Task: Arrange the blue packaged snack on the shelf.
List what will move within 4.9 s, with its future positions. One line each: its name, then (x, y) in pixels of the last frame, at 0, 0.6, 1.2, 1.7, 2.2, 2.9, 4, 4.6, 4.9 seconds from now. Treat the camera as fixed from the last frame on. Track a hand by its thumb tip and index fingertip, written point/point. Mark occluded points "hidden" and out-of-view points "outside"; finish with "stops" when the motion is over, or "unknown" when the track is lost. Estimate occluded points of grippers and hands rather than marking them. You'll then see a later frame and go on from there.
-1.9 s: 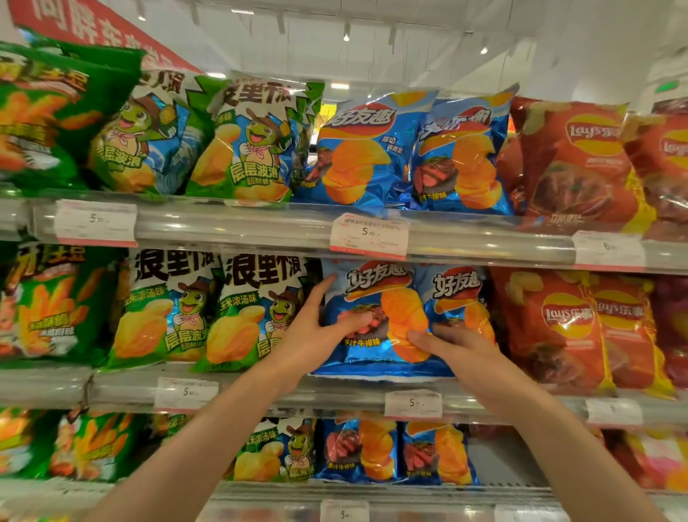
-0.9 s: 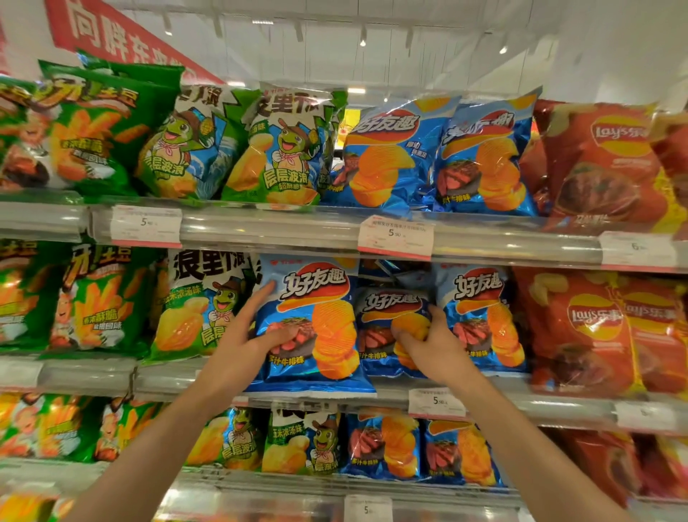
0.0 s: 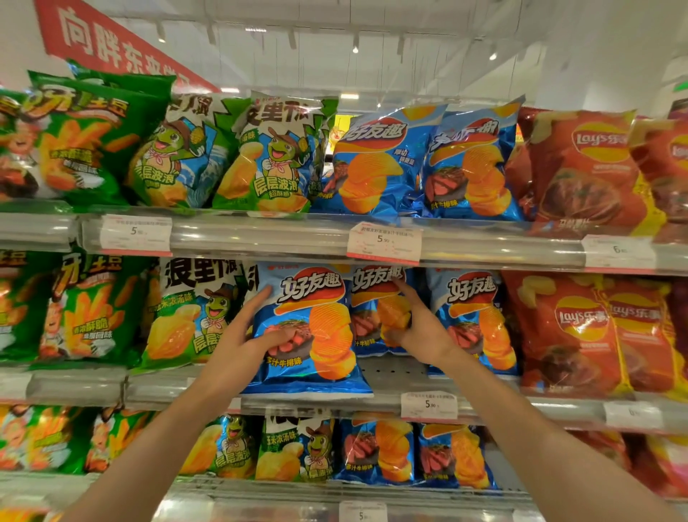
blue chip bag: (308, 328) (313, 330) (359, 333) (379, 320) stops
blue chip bag: (378, 308) (377, 305) (409, 311) hidden hidden hidden hidden hidden hidden
left hand: (289, 326)/(275, 283) (294, 327)/(281, 284) (339, 332)/(325, 286) (375, 322)/(356, 286) (376, 323)/(361, 286) (407, 379)/(404, 356) (453, 298)/(438, 273) (458, 294)/(442, 265) (463, 295)/(447, 267)
right hand: (386, 337)/(397, 283) (387, 334)/(397, 285) (393, 330)/(400, 302) (391, 333)/(417, 291) (394, 344)/(403, 296) (530, 390)/(526, 373) (484, 309)/(491, 280) (481, 306)/(493, 278) (475, 301)/(490, 275)

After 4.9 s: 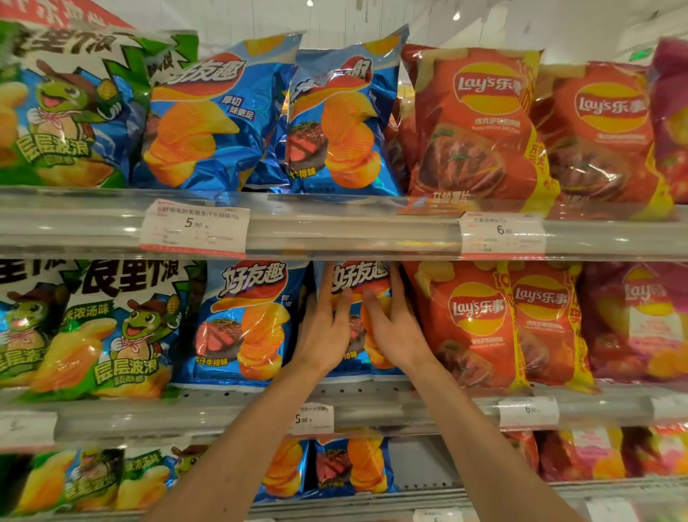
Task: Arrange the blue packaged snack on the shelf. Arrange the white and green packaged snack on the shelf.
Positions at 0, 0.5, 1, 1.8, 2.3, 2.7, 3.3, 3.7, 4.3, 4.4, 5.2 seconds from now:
left hand: (350, 285)/(334, 252) (344, 286)/(331, 255) (339, 335)/(331, 303) (196, 369)/(205, 348) (225, 314)/(226, 276) (238, 287)/(220, 252) (233, 296)/(217, 257) (237, 299)/(228, 260) (230, 330)/(223, 287) (211, 352)/(208, 314) (81, 483)/(95, 443)
right hand: (368, 291)/(390, 259) (367, 288)/(389, 257) (385, 344)/(389, 313) (327, 401)/(331, 374) (259, 307)/(282, 269) (271, 301)/(289, 257) (262, 300)/(285, 262) (268, 301)/(285, 265) (275, 340)/(304, 301) (288, 366)/(307, 328) (269, 516)/(285, 482)

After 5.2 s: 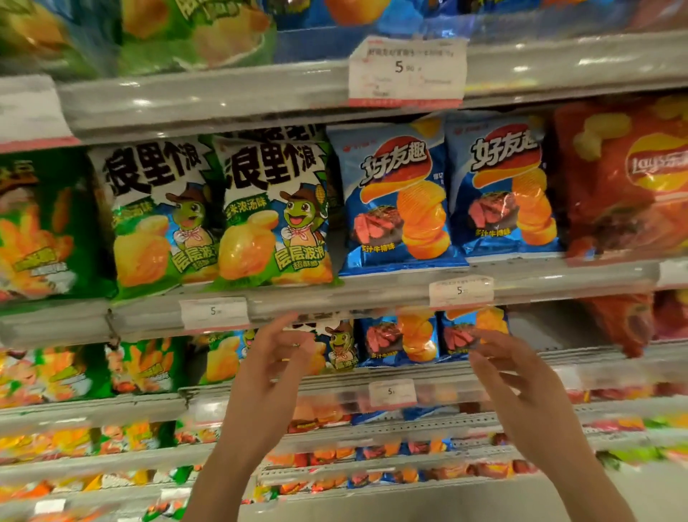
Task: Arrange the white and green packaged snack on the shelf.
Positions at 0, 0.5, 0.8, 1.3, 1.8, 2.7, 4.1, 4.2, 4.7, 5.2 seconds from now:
white and green frog snack bag: (273, 209) (273, 209) (273, 209) (289, 217) (293, 215) (283, 218) stops
left hand: (308, 344)/(303, 316) (155, 305)/(148, 278) (213, 233)/(204, 205) (256, 169)/(249, 147) (251, 170)/(239, 169) (247, 169)/(223, 146) (185, 343)/(180, 313) (168, 341)/(165, 313) (46, 314)/(54, 284) (84, 254)/(73, 215)
right hand: (476, 360)/(473, 337) (347, 310)/(353, 293) (308, 212)/(329, 193) (300, 199)/(315, 149) (298, 180)/(323, 174) (290, 177)/(325, 141) (368, 353)/(372, 327) (362, 355)/(364, 331) (219, 351)/(244, 326) (170, 239)/(197, 209)

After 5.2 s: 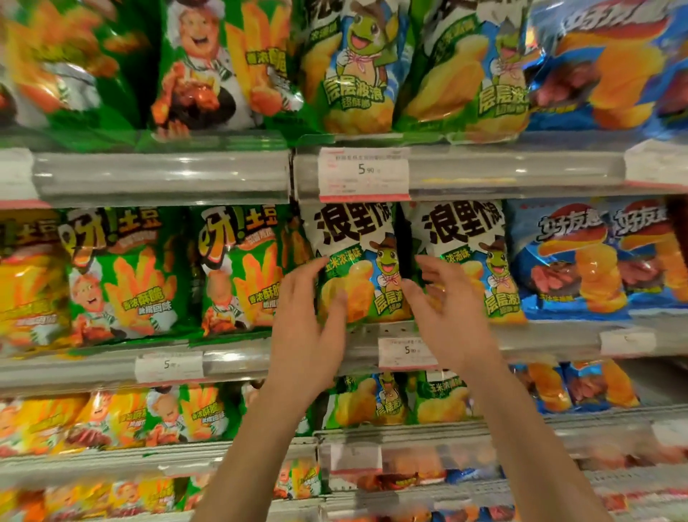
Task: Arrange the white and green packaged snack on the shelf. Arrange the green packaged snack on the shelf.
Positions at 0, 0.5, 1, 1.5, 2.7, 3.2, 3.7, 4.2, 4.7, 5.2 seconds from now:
white and green frog snack bag: (358, 264) (363, 264) (366, 264) (366, 265) (376, 269) stops
left hand: (341, 289)/(327, 254) (347, 236)/(329, 204) (342, 233)/(329, 203) (330, 227)/(321, 199) (344, 236)/(332, 205) (350, 240)/(337, 212) (355, 333)/(347, 301) (296, 395)/(285, 366) (144, 364)/(150, 331) (207, 270)/(200, 236)
right hand: (403, 281)/(414, 255) (380, 244)/(393, 209) (391, 237)/(400, 209) (379, 238)/(407, 206) (390, 228)/(417, 199) (386, 236)/(409, 203) (464, 343)/(456, 315) (445, 400)/(442, 374) (316, 395)/(328, 369) (254, 258)/(287, 227)

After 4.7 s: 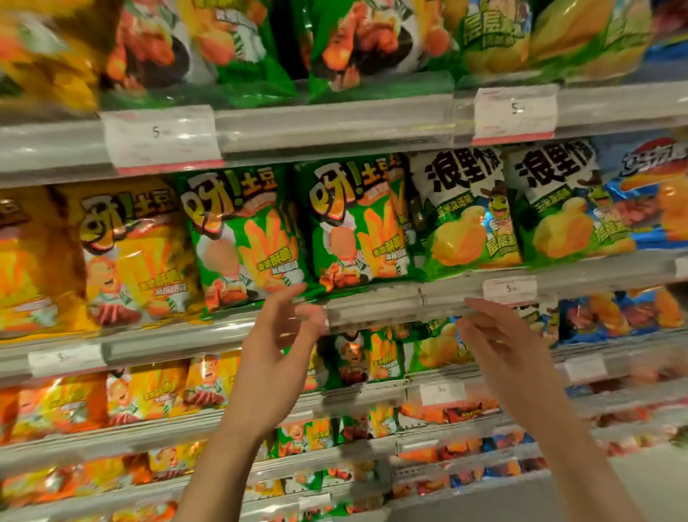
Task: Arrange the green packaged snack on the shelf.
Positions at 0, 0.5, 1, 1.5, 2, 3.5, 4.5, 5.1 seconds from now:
green potato stick bag: (358, 223) (358, 223) (374, 224) (372, 225) (370, 226) (381, 228) stops
left hand: (317, 314)/(309, 285) (362, 222)/(338, 192) (360, 203)/(327, 169) (359, 189)/(313, 170) (361, 191)/(310, 188) (371, 204)/(333, 174) (337, 355)/(329, 330) (200, 339)/(203, 310)
right hand: (464, 329)/(462, 307) (398, 208)/(410, 178) (395, 201)/(409, 155) (402, 199)/(419, 162) (396, 189)/(400, 178) (395, 199)/(411, 156) (455, 343)/(445, 325) (315, 346)/(327, 317)

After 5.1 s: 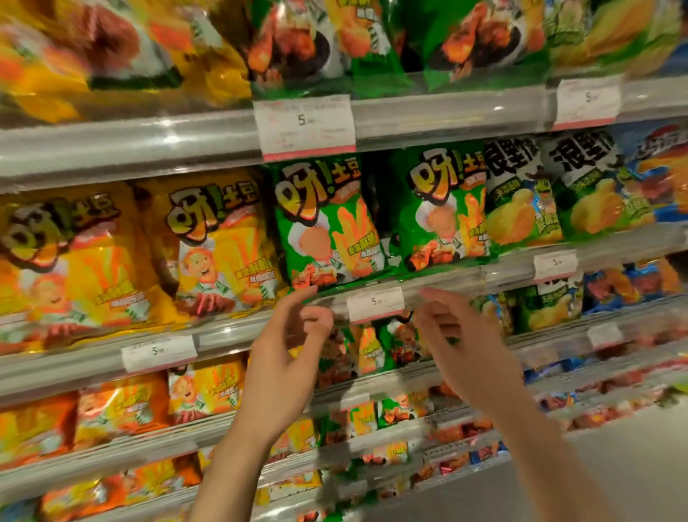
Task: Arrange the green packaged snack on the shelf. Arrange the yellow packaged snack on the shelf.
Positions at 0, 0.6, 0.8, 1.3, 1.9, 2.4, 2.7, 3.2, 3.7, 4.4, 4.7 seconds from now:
left hand: (324, 315)/(321, 289) (313, 209)/(286, 182) (307, 194)/(284, 167) (315, 204)/(273, 196) (313, 199)/(275, 176) (321, 213)/(307, 193) (319, 227)/(286, 188) (343, 325)/(325, 298) (285, 352)/(277, 326) (137, 306)/(128, 268) (192, 236)/(166, 212)
right hand: (420, 317)/(419, 292) (343, 208)/(350, 164) (345, 208)/(356, 167) (361, 197)/(382, 178) (365, 194)/(384, 181) (361, 226)/(351, 210) (368, 214)/(377, 183) (434, 324)/(430, 307) (406, 351)/(407, 325) (258, 290)/(270, 269) (225, 234)/(246, 188)

